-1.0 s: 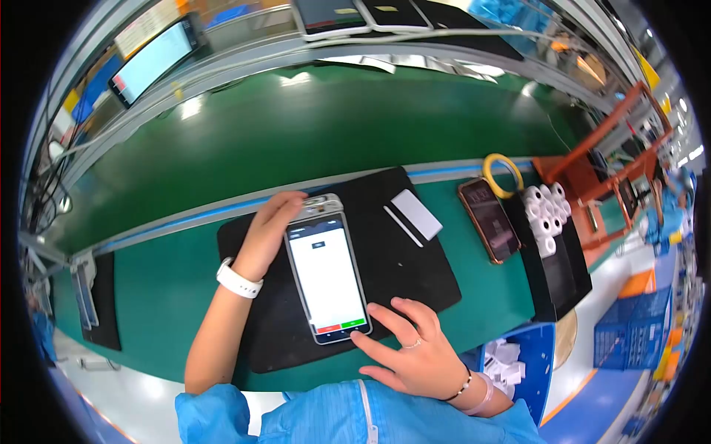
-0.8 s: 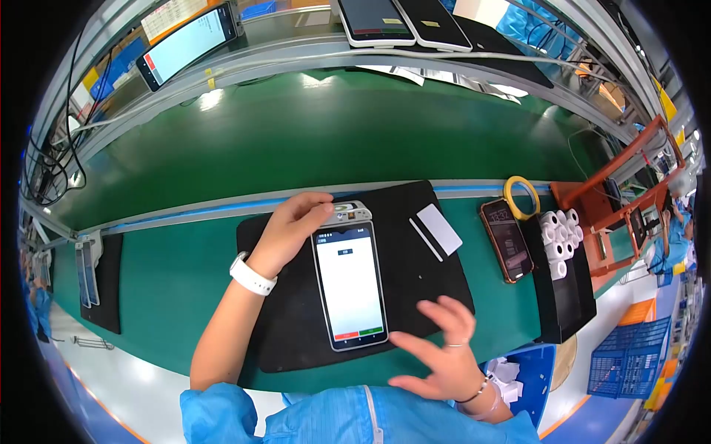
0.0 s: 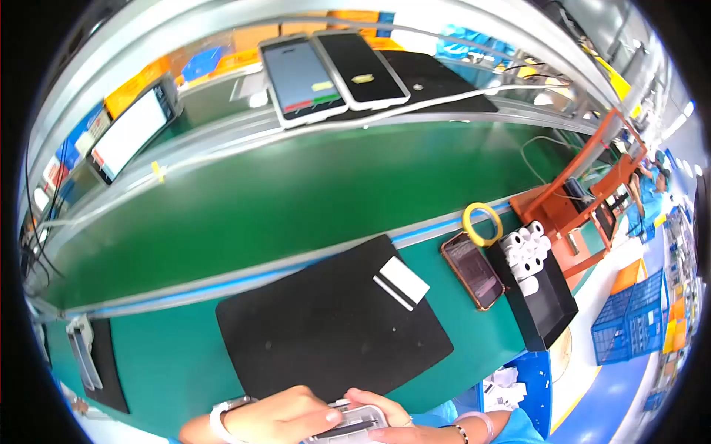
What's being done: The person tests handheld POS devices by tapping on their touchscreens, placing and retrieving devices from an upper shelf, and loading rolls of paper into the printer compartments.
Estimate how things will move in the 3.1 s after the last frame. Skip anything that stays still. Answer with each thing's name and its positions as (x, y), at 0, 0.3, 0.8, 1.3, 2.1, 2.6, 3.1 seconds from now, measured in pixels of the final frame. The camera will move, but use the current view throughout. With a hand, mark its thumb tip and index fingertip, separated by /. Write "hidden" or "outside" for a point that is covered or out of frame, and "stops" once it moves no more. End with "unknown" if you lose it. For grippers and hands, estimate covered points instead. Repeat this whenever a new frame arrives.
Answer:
white handheld POS terminal: (347, 428) (337, 419) (335, 395) (324, 380) (354, 327) (358, 316) (358, 316)
left hand: (336, 419)/(321, 433) (317, 372)/(311, 405) (323, 355)/(325, 371) (297, 320)/(322, 331) (334, 277)/(345, 264) (201, 226)/(195, 200) (115, 178)/(103, 135)
right hand: outside outside outside (479, 378)/(470, 325) (546, 281)/(565, 254) (413, 308)/(415, 282) (429, 302)/(439, 270)

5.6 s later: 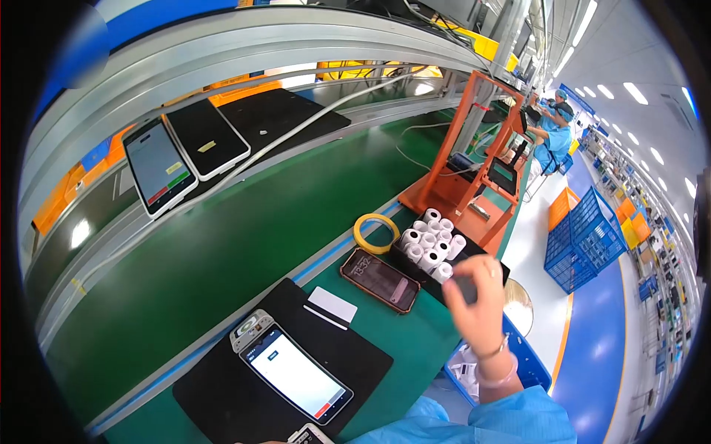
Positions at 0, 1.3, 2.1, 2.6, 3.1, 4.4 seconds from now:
white handheld POS terminal: (308, 437) outside outside outside (214, 414) (250, 420)
white paper roll: (442, 272) (272, 402) outside outside hidden hidden
left hand: outside (252, 443)/(207, 423) outside outside (190, 406)/(197, 377) (198, 375)/(218, 381)
right hand: (446, 286)/(457, 274) outside/(252, 423) outside outside (310, 435)/(298, 422) (310, 402)/(294, 363)

